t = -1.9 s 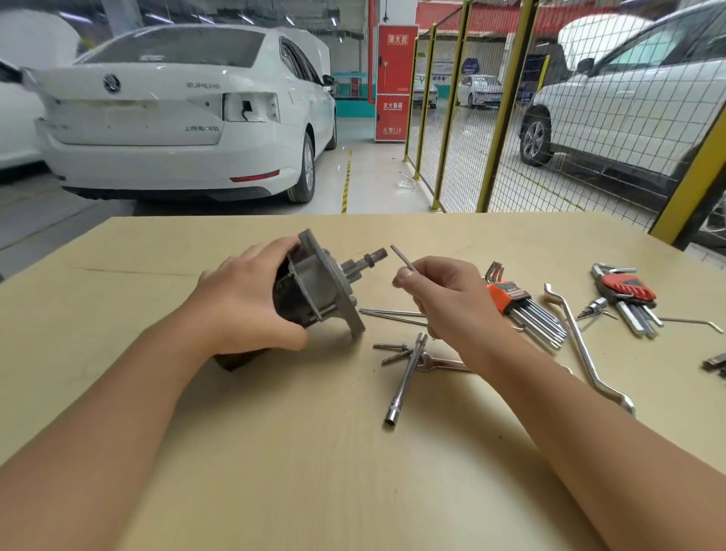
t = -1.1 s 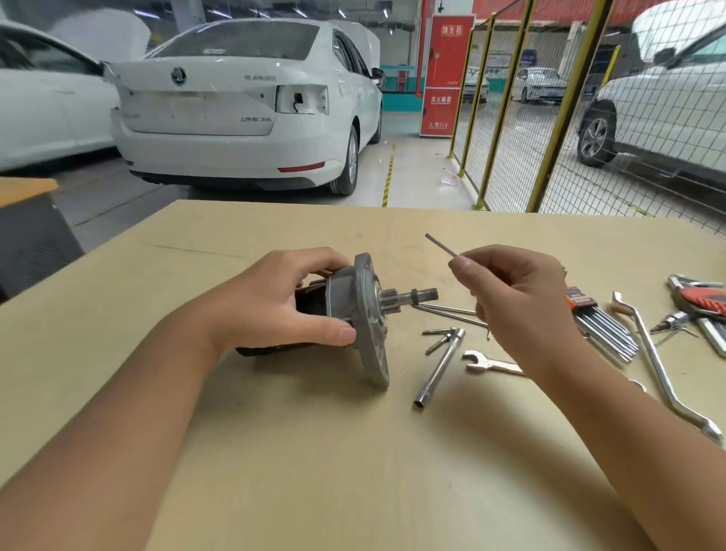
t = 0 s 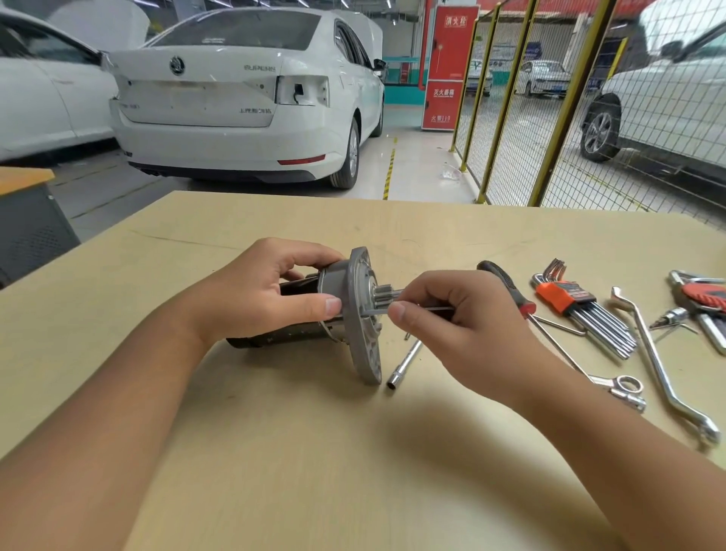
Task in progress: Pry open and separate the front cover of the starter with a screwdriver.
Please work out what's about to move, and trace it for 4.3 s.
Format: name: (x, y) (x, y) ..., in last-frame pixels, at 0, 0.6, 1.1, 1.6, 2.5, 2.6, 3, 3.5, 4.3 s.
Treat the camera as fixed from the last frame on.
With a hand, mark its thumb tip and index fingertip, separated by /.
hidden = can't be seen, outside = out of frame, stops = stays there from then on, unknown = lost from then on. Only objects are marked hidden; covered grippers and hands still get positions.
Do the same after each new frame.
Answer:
starter motor with gray metal cover: (329, 304) (332, 309) (343, 313) (345, 308) stops
silver L-shaped hex key: (412, 309) (409, 313) (416, 313) (425, 296) (429, 303) (425, 301) (427, 305) (428, 296) (429, 298)
left hand: (337, 298)/(356, 273) (339, 301)/(359, 277) (391, 322)/(391, 321) (391, 316)/(386, 327) (388, 316)/(385, 322) (389, 316)/(384, 320) (386, 307)/(389, 319) (382, 310)/(388, 314) (384, 314)/(386, 316)
right hand: (393, 309)/(403, 328) (392, 313)/(402, 329) (403, 310)/(408, 291) (457, 318)/(458, 324) (452, 284)/(471, 343) (445, 288)/(459, 331) (430, 313)/(413, 308) (448, 283)/(455, 308) (444, 278)/(456, 298)

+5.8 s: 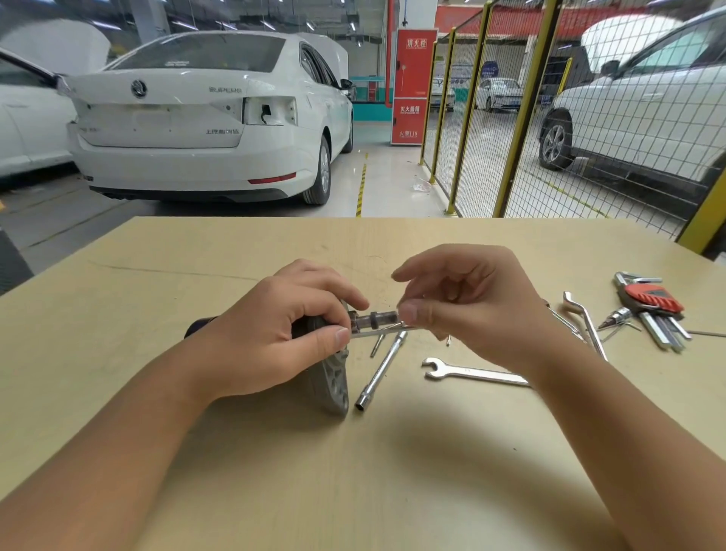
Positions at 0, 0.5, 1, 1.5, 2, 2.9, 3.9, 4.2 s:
silver L-shaped hex key: (387, 329) (385, 315) (384, 317) (383, 312) (383, 312) (385, 309) (387, 318) (386, 316)
right hand: (399, 313)/(398, 285) (414, 286)/(395, 288) (412, 319)/(405, 312) (413, 305)/(409, 306) (413, 305)/(408, 284) (422, 281)/(421, 305) (411, 313)/(409, 265) (415, 288)/(406, 277)

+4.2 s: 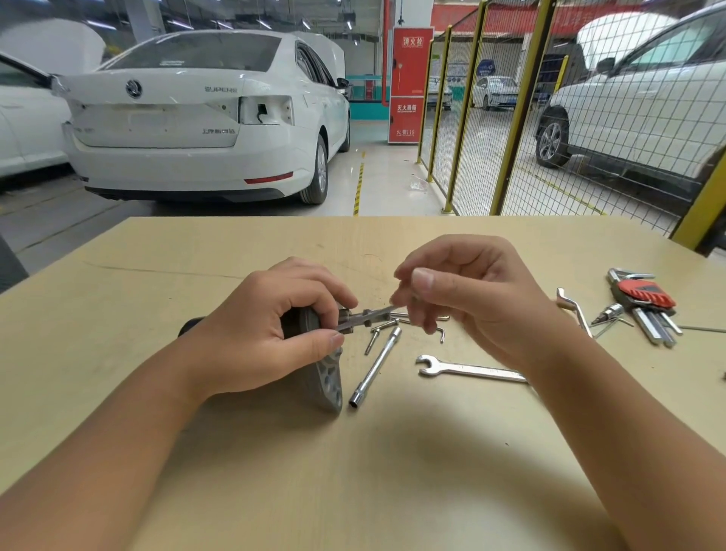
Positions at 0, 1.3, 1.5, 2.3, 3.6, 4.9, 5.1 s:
starter motor with gray metal cover: (298, 327) (282, 333) stops
silver L-shaped hex key: (378, 314) (368, 324) stops
left hand: (339, 338)/(331, 335) (288, 332)/(310, 298) (287, 337)/(311, 300) (289, 337)/(310, 299) (286, 348)/(310, 301) (290, 333)/(311, 296) (291, 332)/(311, 297)
right hand: (405, 285)/(397, 274) (370, 320)/(377, 329) (372, 328)/(379, 331) (372, 319)/(381, 334) (368, 330)/(377, 345) (360, 328)/(377, 340) (360, 324)/(373, 339)

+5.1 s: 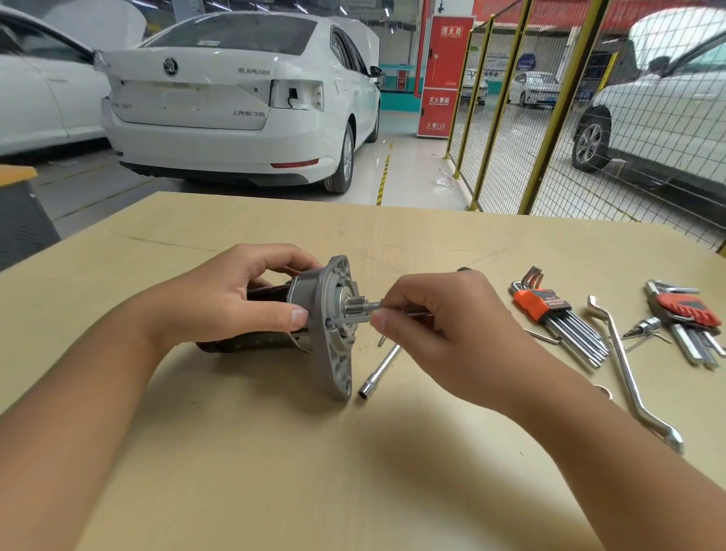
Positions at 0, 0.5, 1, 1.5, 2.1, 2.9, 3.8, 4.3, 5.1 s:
starter motor with gray metal cover: (295, 316) (295, 316) (311, 313) stops
silver L-shaped hex key: (381, 317) (378, 321) (395, 317) (401, 304) (400, 310) (397, 315) (396, 304) stops
left hand: (306, 314)/(329, 281) (302, 316)/(328, 268) (365, 313)/(366, 321) (357, 317)/(358, 318) (360, 316)/(357, 326) (358, 322)/(353, 330) (357, 326)/(348, 327) (364, 313)/(364, 323) (365, 324)/(356, 320)
right hand: (376, 313)/(389, 329) (374, 320)/(379, 324) (364, 301)/(375, 289) (406, 261)/(429, 306) (386, 294)/(402, 298) (398, 300)/(402, 300) (403, 280)/(410, 310) (400, 290)/(415, 314) (415, 258)/(402, 297)

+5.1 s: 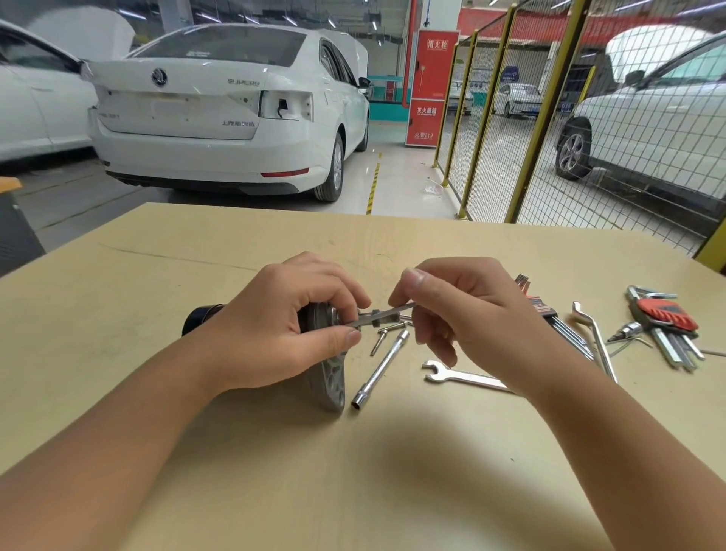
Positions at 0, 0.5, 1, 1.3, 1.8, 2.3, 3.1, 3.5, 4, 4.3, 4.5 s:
right hand: (406, 270)/(393, 308) (412, 305)/(389, 306) (404, 281)/(417, 320) (409, 300)/(401, 279) (398, 305)/(419, 359) (420, 322)/(410, 324) (427, 293)/(431, 306) (423, 347)/(424, 330) (426, 299)/(424, 304) (421, 315)/(414, 282) (422, 302)/(421, 290)

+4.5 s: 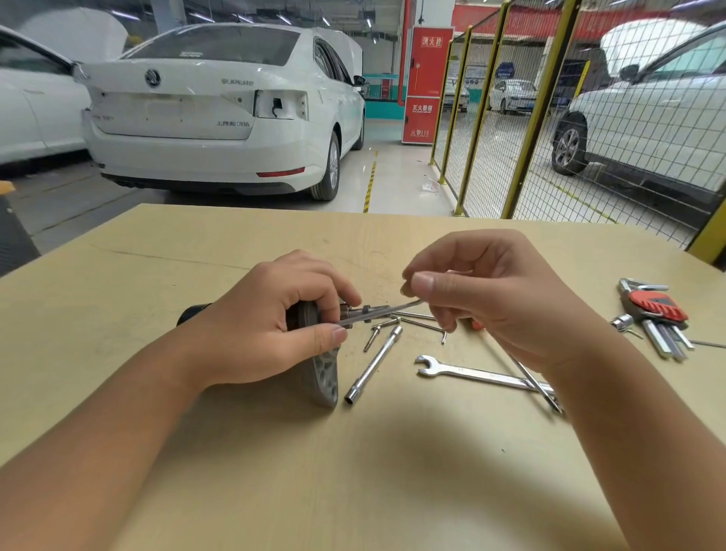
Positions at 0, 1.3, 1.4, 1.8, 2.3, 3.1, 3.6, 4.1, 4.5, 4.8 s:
left hand: (342, 333)/(329, 333) (343, 330)/(334, 338) (342, 333)/(331, 338) (343, 334)/(329, 330) (344, 336)/(326, 326) (344, 331)/(326, 335) (348, 325)/(346, 332) (342, 332)/(332, 334) (343, 333)/(326, 331) (344, 336)/(326, 328)
right hand: (410, 296)/(409, 285) (407, 293)/(405, 297) (402, 292)/(399, 301) (404, 304)/(398, 307) (414, 325)/(393, 298) (403, 293)/(401, 279) (408, 303)/(407, 296) (409, 324)/(404, 298) (408, 310)/(403, 294) (408, 296)/(399, 272)

